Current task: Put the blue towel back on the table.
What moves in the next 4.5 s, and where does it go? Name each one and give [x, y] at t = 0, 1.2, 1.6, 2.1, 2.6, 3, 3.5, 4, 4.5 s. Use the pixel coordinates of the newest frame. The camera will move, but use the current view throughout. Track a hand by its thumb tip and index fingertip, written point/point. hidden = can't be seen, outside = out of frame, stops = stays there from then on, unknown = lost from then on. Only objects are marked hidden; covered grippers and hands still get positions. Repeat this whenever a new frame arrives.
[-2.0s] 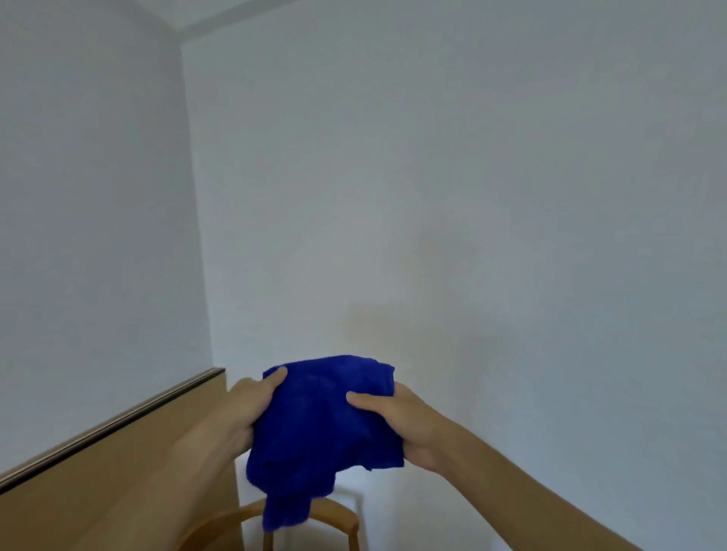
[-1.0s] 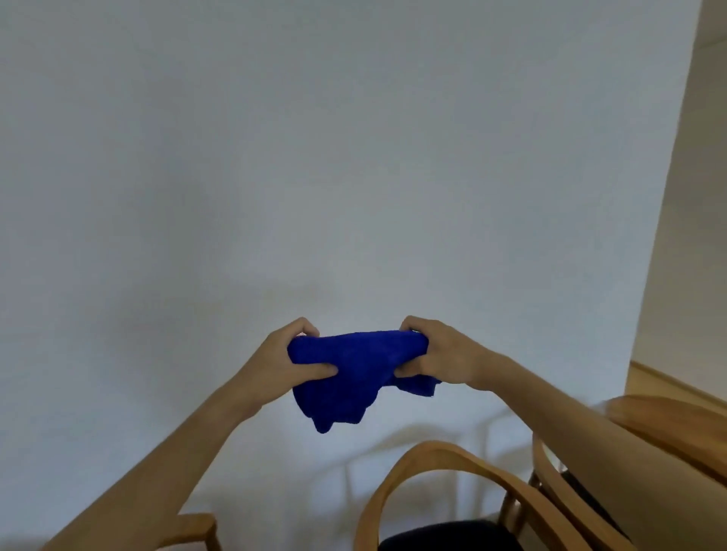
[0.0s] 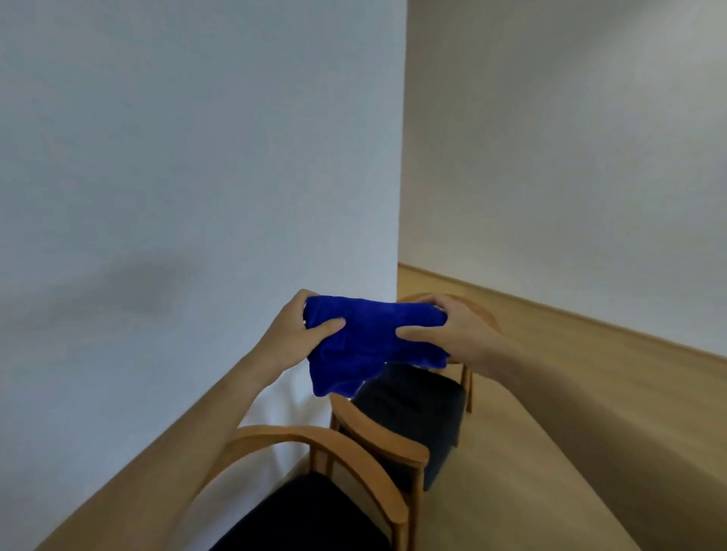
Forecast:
blue towel: [366, 339] [680, 231] [659, 211] [578, 194] [509, 191] [489, 194] [465, 204] [449, 227] [451, 296]
left hand: [343, 316]/[330, 301] [673, 225]/[665, 206] [655, 207]/[644, 191] [577, 194]/[564, 177] [513, 191]/[493, 179] [489, 197]/[473, 184] [466, 206]/[450, 194] [453, 226]/[432, 224] [453, 302]/[434, 300]
right hand: [397, 330]/[410, 305] [712, 223]/[722, 216] [685, 202]/[690, 196] [593, 192]/[597, 181] [519, 189]/[515, 179] [498, 191]/[488, 180] [475, 203]/[464, 191] [457, 226]/[446, 218] [456, 291]/[445, 288]

